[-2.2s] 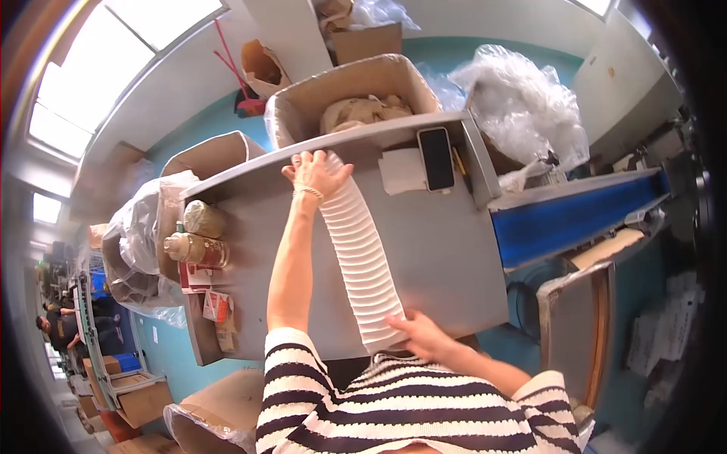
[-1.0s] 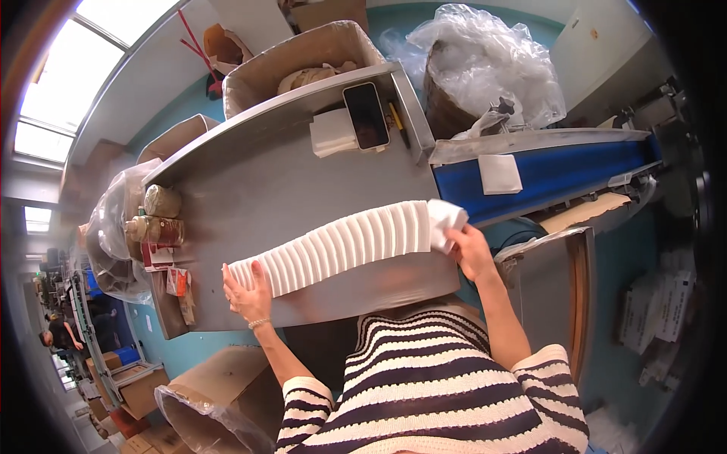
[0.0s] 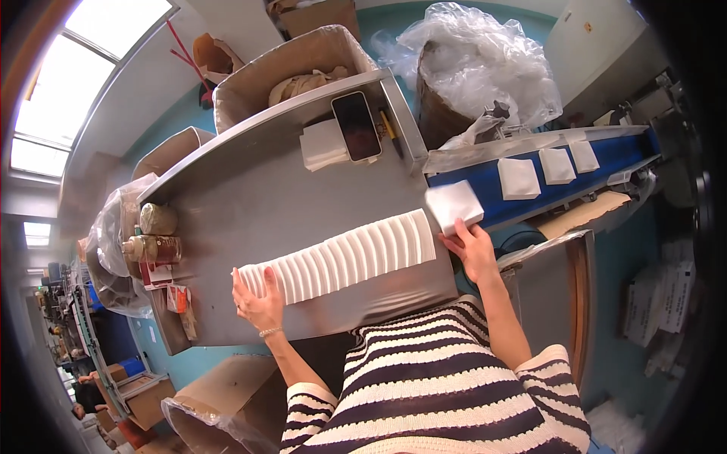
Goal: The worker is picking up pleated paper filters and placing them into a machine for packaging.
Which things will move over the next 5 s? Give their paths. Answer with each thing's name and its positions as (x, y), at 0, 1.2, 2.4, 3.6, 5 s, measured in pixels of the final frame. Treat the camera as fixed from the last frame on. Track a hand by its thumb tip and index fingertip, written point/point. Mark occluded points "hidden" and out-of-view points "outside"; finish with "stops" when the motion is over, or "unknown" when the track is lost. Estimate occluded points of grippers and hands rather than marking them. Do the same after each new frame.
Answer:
long row of folded white paper filters: (337, 260) (347, 258) (353, 254) (358, 252) (367, 252)
left hand: (268, 270)/(232, 271) (290, 265)/(254, 262) (308, 264)/(274, 256) (334, 261)/(291, 248) (354, 265)/(307, 244)
right hand: (458, 219)/(451, 220) (459, 216)/(452, 217) (416, 232)/(421, 229) (443, 229)/(438, 226) (438, 235)/(433, 232)

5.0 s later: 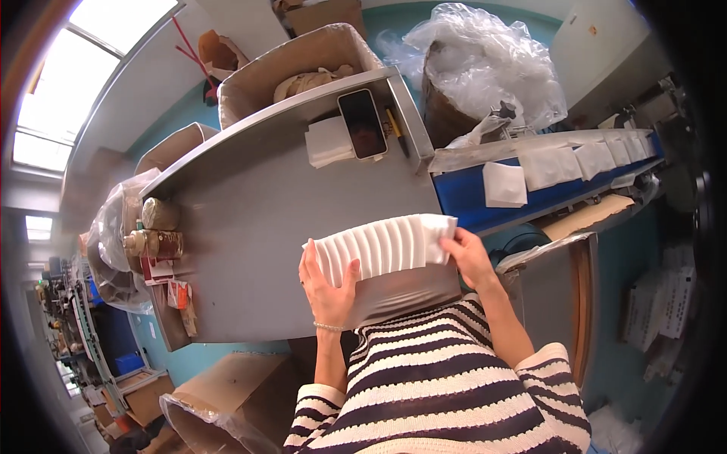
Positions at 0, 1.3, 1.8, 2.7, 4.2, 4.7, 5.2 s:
long row of folded white paper filters: (370, 250) (371, 246) (375, 245) (372, 246) (402, 238) (405, 243) (341, 240)
small bundle of white paper filters: hidden (437, 224) (487, 184) hidden hidden hidden hidden
left hand: (358, 262)/(310, 241) (386, 264)/(329, 235) (397, 266)/(344, 234) (400, 263)/(358, 232) (414, 259)/(374, 228) (413, 258)/(385, 231) (346, 254)/(324, 236)
right hand: (442, 234)/(437, 231) (447, 223)/(441, 224) (447, 221)/(442, 222) (417, 250)/(412, 247) (418, 242)/(417, 239) (416, 239)/(417, 236) (418, 235)/(413, 228)

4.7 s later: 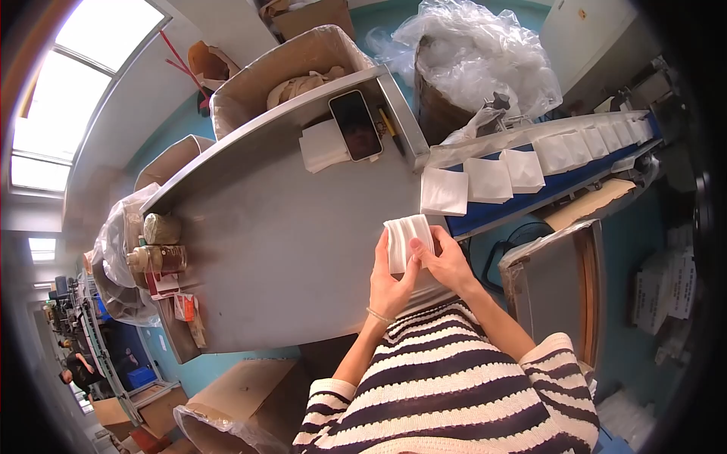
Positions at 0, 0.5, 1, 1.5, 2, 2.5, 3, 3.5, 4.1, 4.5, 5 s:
long row of folded white paper filters: (409, 242) (344, 242) (408, 239) (417, 235) (423, 211) hidden hidden hidden hidden hidden hidden
single white paper filter sheet: hidden hidden hidden hidden hidden hidden hidden hidden hidden (613, 378) (597, 400)
small bundle of white paper filters: hidden (411, 216) (556, 160) (556, 160) (556, 160) (556, 160) (556, 160) hidden hidden hidden hidden
small bundle of white paper filters: hidden hidden hidden hidden (436, 218) (580, 136) stops
left hand: (417, 257)/(388, 231) (350, 256)/(327, 239) (402, 255)/(385, 232) (429, 257)/(401, 226) (427, 226)/(417, 205) (427, 236)/(421, 211) (419, 239)/(412, 217) (441, 244)/(438, 222) (560, 371)/(577, 365) (586, 372)/(595, 360) (607, 388)/(618, 379)
right hand: (420, 238)/(421, 234) (421, 233)/(416, 226) (434, 226)/(430, 225) (423, 233)/(421, 230) (456, 221)/(449, 212) (526, 200)/(520, 197) (499, 202)/(501, 203) (566, 342)/(570, 342) (589, 368)/(590, 367) (613, 406)/(612, 406) (594, 428)/(595, 433)

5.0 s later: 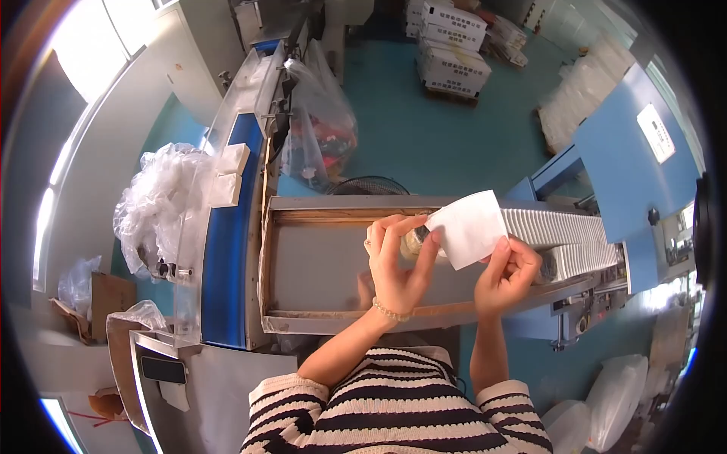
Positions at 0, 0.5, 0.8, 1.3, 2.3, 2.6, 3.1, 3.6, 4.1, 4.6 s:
single white paper filter sheet: (469, 228) (477, 246) (471, 246) (465, 245) (378, 276) (347, 265) (339, 271) (339, 269) (341, 266) (374, 254)
left hand: (432, 237)/(422, 221) (437, 241)/(439, 232) (433, 243)/(428, 229) (426, 244)/(424, 230) (353, 286)/(352, 241) (307, 265)/(303, 241) (314, 316)/(315, 302) (291, 321)/(292, 315) (310, 289)/(298, 274) (353, 248)/(317, 230)

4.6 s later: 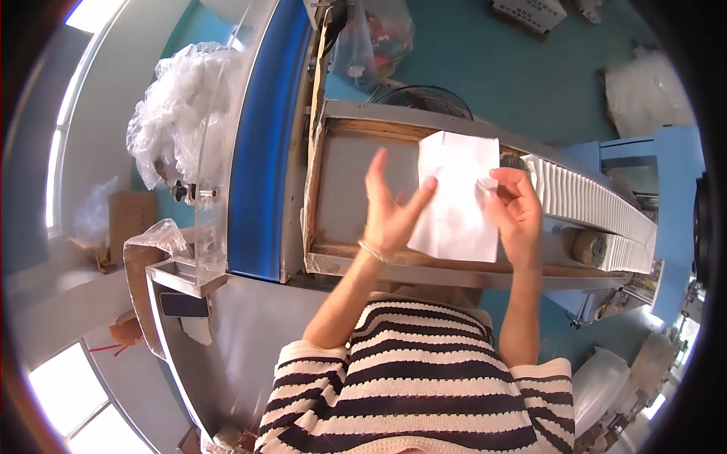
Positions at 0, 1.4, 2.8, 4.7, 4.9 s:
long row of folded white paper filters: (591, 200) (591, 200) (581, 203) (449, 166) (333, 276)
single white paper filter sheet: (457, 196) (445, 218) hidden hidden hidden
left hand: (432, 183)/(384, 150) (414, 218)/(414, 148) (471, 164)/(468, 156) (354, 200)/(324, 165) (248, 352)/(212, 324)
right hand: (492, 196)/(493, 178) (466, 206)/(462, 194) (501, 177)/(510, 169) (568, 205)/(568, 179) (473, 267)/(474, 191)

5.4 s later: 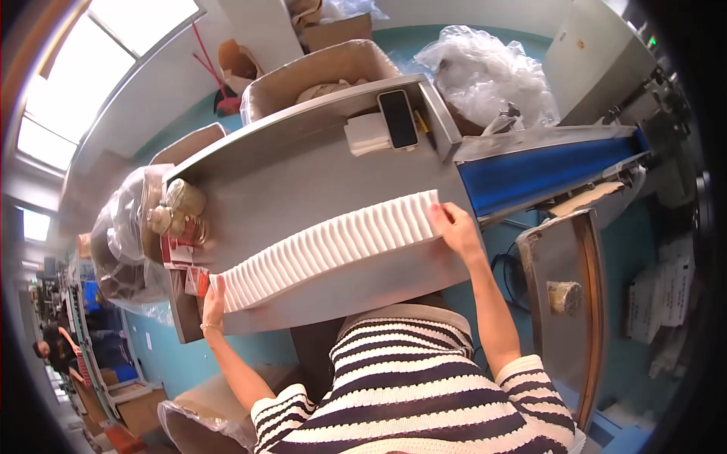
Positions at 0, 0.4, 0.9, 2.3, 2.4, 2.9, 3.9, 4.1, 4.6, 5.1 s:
long row of folded white paper filters: (327, 244) (335, 244) (353, 233) (360, 236) (353, 246) (360, 246) (366, 245) (369, 240) stops
small bundle of white paper filters: hidden (474, 180) (527, 164) hidden hidden hidden hidden hidden hidden hidden
small bundle of white paper filters: hidden hidden hidden (469, 211) (473, 215) (524, 165) hidden hidden hidden hidden
small bundle of white paper filters: hidden hidden hidden hidden hidden hidden hidden hidden (461, 209) (498, 173)
left hand: (218, 278)/(221, 275) (219, 287)/(223, 279) (235, 282)/(240, 275) (244, 276)/(252, 270) (246, 276)/(253, 270) (254, 268)/(259, 263) (267, 262)/(271, 257) (268, 263)/(271, 258) (275, 262)/(278, 257) (282, 262)/(284, 257)
right hand: (433, 209)/(435, 212) (456, 200)/(454, 206) (457, 202)/(457, 203) (466, 209)/(460, 209) (472, 212)/(466, 211) (483, 196)/(477, 202) (480, 198)/(473, 202) (457, 205)/(452, 208) (462, 211)/(456, 212) (467, 209)/(457, 214)

